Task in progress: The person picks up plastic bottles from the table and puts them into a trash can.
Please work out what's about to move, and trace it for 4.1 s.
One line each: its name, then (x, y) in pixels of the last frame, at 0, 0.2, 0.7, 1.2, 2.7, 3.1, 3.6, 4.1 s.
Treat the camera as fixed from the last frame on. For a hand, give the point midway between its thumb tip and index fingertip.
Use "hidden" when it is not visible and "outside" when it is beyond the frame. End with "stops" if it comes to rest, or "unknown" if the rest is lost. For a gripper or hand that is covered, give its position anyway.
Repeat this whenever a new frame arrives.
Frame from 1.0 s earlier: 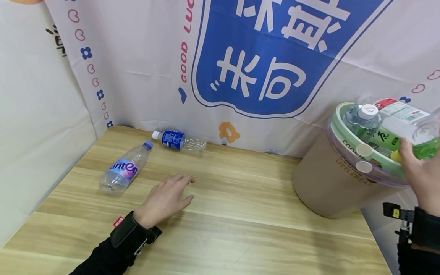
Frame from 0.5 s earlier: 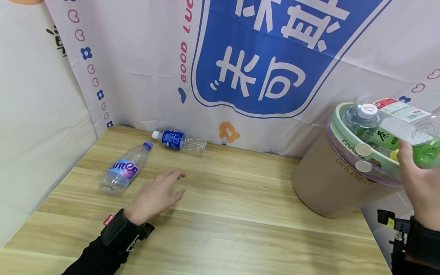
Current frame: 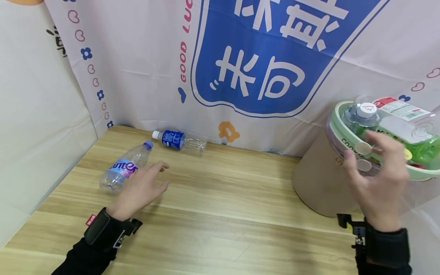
clear bottle with purple label and blue cap: (126, 167) (126, 167) (130, 166) (130, 165) (150, 156) (165, 153) (185, 157) (201, 161)
left hand: (163, 175) (153, 171) (132, 166) (124, 168) (139, 161) (154, 159) (172, 162) (188, 167)
right hand: (352, 142) (312, 154) (272, 176) (270, 179) (243, 194) (247, 190) (249, 188) (251, 185)

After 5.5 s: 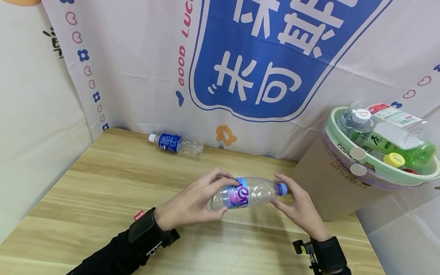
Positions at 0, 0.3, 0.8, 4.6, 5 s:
clear bottle with purple label and blue cap: (247, 192) (246, 193) (249, 187) (397, 119) (397, 119)
left hand: (226, 197) (226, 197) (217, 189) (174, 158) (176, 159)
right hand: (267, 188) (266, 192) (277, 188) (401, 147) (283, 171)

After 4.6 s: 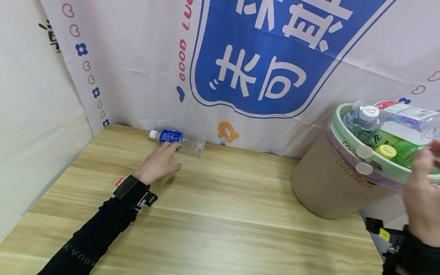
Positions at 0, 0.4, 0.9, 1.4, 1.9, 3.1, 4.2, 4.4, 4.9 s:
clear bottle with blue label and white cap: (177, 139) (177, 139) (177, 139) (177, 140) (177, 140) (178, 156) (236, 171) (241, 178) (252, 192)
left hand: (175, 155) (177, 156) (180, 153) (184, 149) (184, 146) (186, 158) (231, 172) (233, 176) (243, 189)
right hand: (412, 146) (286, 170) (237, 190) (238, 193) (238, 194) (235, 196) (248, 189) stops

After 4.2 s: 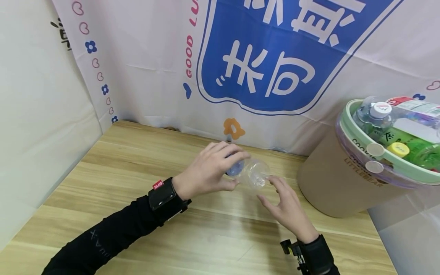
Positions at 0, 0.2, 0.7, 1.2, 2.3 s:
clear bottle with blue label and white cap: (242, 168) (247, 174) (259, 189) (261, 193) hidden
left hand: (237, 169) (240, 173) (249, 186) (251, 190) unknown

